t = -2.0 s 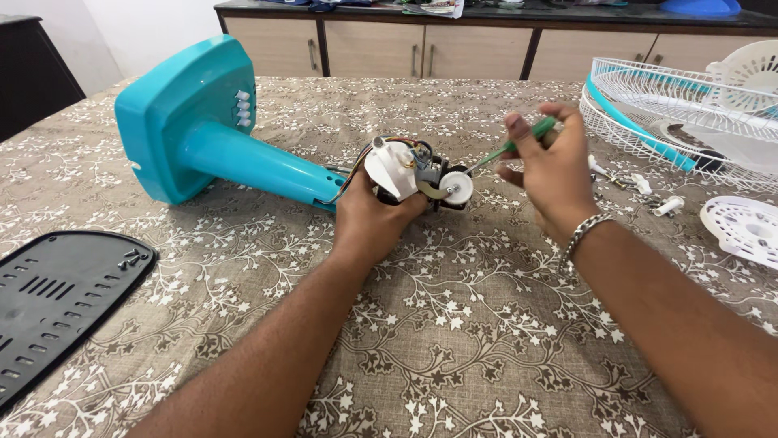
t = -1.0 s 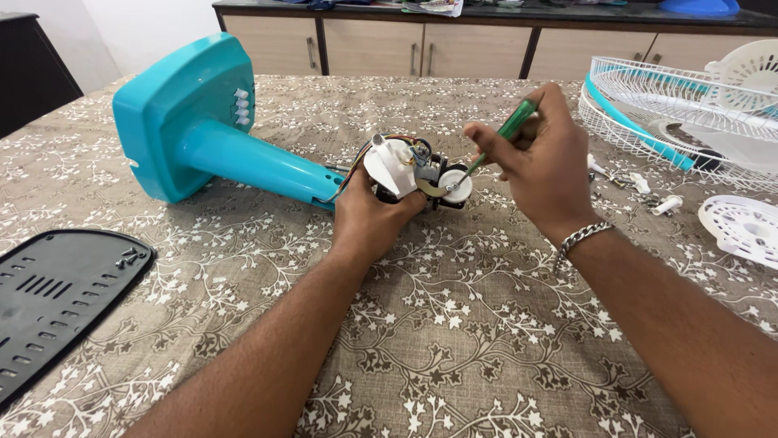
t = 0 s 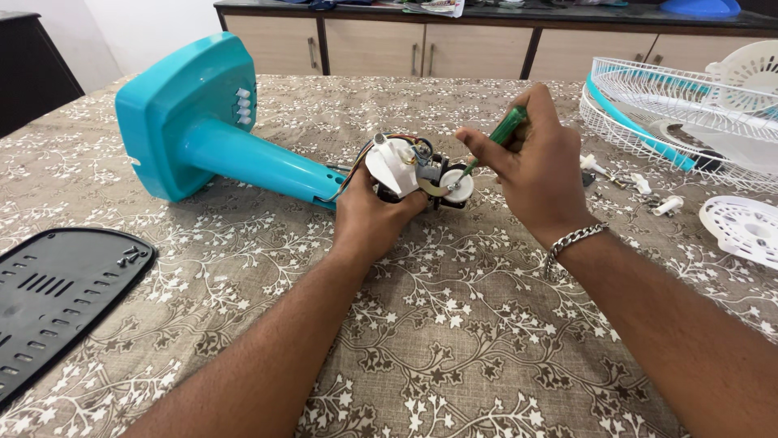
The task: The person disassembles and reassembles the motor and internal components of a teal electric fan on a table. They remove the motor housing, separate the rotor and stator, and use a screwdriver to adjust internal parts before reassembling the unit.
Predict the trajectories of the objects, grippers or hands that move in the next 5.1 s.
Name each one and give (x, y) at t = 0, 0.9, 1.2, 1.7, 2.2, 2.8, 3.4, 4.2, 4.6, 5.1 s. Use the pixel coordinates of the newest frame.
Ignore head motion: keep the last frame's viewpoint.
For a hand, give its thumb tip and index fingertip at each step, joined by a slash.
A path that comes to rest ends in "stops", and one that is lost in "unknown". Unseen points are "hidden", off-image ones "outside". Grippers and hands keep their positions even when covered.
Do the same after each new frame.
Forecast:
green-handled screwdriver: (491, 144) (473, 146) (464, 148) (477, 148) (475, 148) (476, 145) (478, 147) (482, 145) (484, 153) (499, 128)
right hand: (461, 135)/(506, 124) (452, 147)/(448, 112) (457, 154)/(443, 123) (471, 141)/(459, 109) (472, 143)/(455, 116) (465, 143)/(453, 101) (475, 140)/(460, 113) (483, 136)/(467, 101) (489, 143)/(464, 119) (507, 106)/(510, 92)

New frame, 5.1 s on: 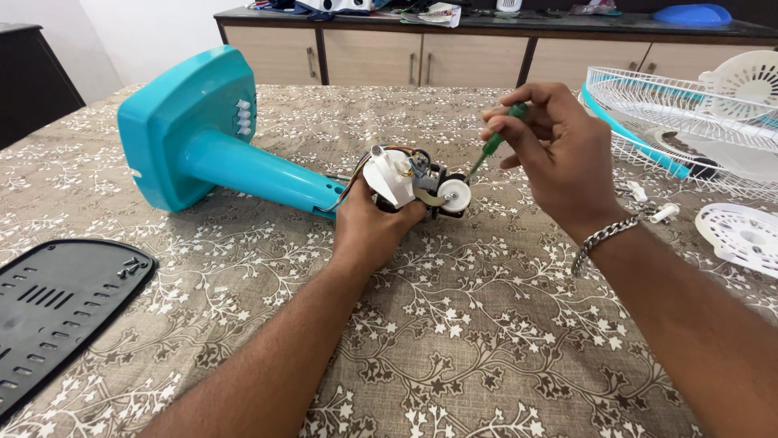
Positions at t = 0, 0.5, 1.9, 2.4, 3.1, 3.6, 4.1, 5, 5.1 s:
green-handled screwdriver: (495, 141) (478, 159) (494, 155) (491, 157) (485, 161) (485, 159) (484, 157) (468, 164) (468, 167)
right hand: (502, 120)/(505, 106) (479, 143)/(484, 125) (472, 158)/(499, 157) (466, 163)/(496, 157) (457, 168)/(488, 161) (456, 167)/(487, 159) (458, 170)/(491, 129) (467, 157)/(465, 119) (471, 154)/(454, 139)

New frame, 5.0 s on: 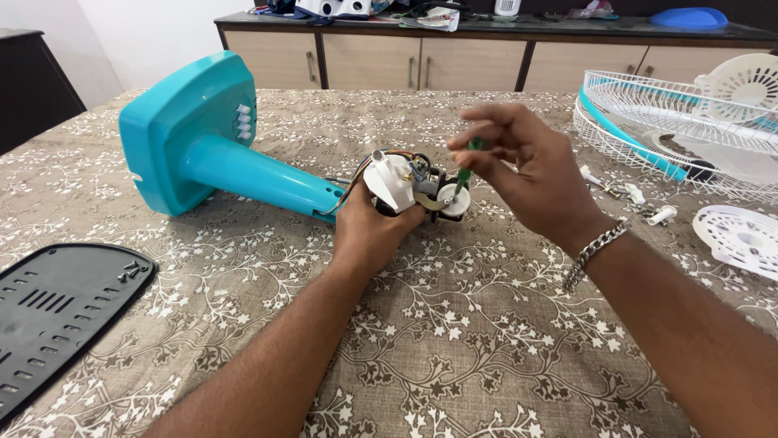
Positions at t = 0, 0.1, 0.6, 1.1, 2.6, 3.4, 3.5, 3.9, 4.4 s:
right hand: (466, 159)/(464, 122) (470, 157)/(452, 142) (471, 169)/(458, 148) (465, 166)/(449, 137) (463, 163)/(453, 122) (463, 164)/(464, 95) (470, 163)/(459, 101) (457, 175)/(445, 121) (475, 163)/(457, 144)

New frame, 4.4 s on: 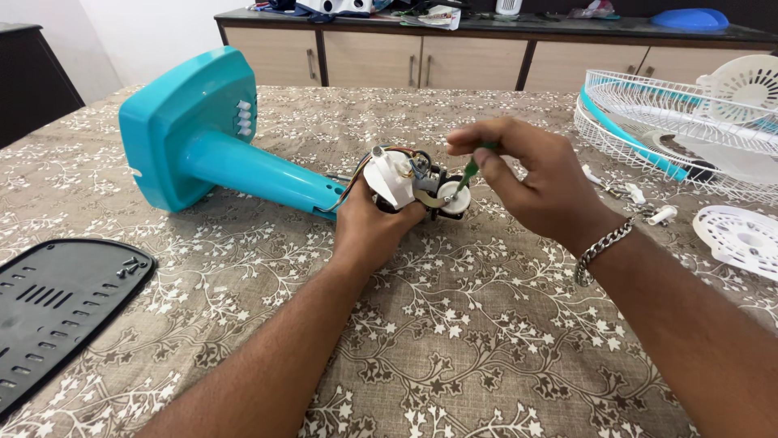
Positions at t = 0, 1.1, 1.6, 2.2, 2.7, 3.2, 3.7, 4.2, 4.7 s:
green-handled screwdriver: (473, 167) (471, 159) (478, 161) (476, 162) (474, 160) (482, 164) (513, 150) (508, 166) (505, 175)
right hand: (477, 160)/(459, 141) (464, 155)/(457, 122) (487, 153)/(470, 118) (459, 175)/(451, 134) (463, 162)/(460, 106) (481, 151)/(463, 114) (508, 125)/(527, 123) (499, 136)/(534, 138) (496, 151)/(520, 155)

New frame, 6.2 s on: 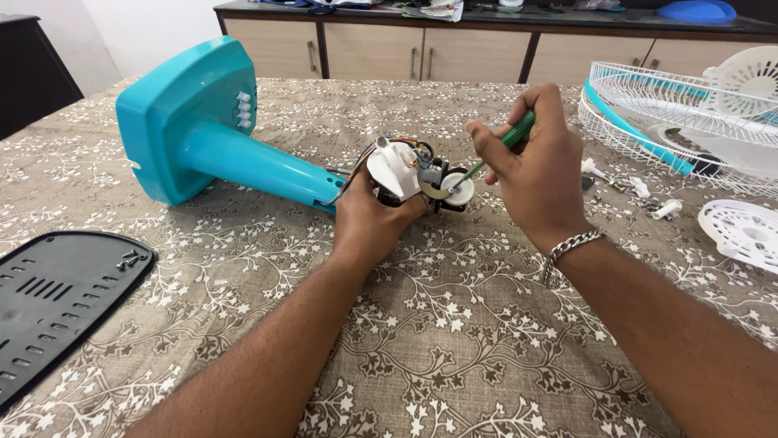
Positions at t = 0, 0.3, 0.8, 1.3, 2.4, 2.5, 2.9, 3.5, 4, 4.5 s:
green-handled screwdriver: (497, 150) (498, 149) (481, 150) (463, 158) (472, 155) (472, 153) (469, 158) (467, 158) (514, 116) (475, 180)
right hand: (471, 124)/(510, 120) (472, 126)/(512, 124) (441, 159)/(485, 128) (446, 165)/(438, 114) (475, 144)/(459, 129) (450, 170)/(447, 132) (446, 169)/(445, 142) (467, 153)/(460, 141) (518, 95)/(508, 81) (443, 199)/(444, 188)

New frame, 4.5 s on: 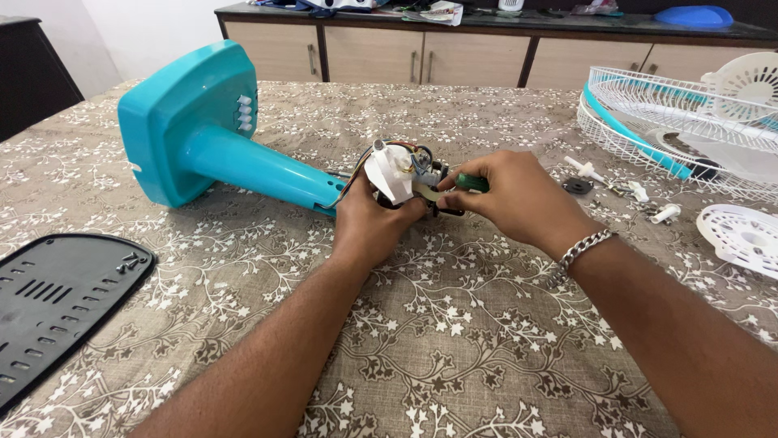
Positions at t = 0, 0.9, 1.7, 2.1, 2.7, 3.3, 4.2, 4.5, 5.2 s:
green-handled screwdriver: (474, 184) (470, 181) (461, 192) (461, 193) (462, 181) (456, 187) (441, 207) (446, 181) (507, 173)
fan motor assembly with white bracket: (411, 183) (410, 180) (410, 177) (410, 174) (411, 167) (408, 173) (413, 167) (415, 165) (425, 171)
left hand: (421, 204)/(388, 166) (423, 203)/(387, 165) (421, 201)/(390, 164) (427, 200)/(393, 165) (427, 192)/(385, 151) (425, 192)/(393, 156) (413, 196)/(392, 149) (416, 188)/(386, 155) (411, 184)/(405, 173)
right hand: (442, 202)/(443, 191) (445, 206)/(452, 195) (440, 212)/(444, 196) (438, 209)/(452, 213) (433, 194)/(448, 209) (439, 210)/(448, 194) (416, 219)/(432, 239) (417, 185)/(418, 206) (480, 135)/(489, 158)

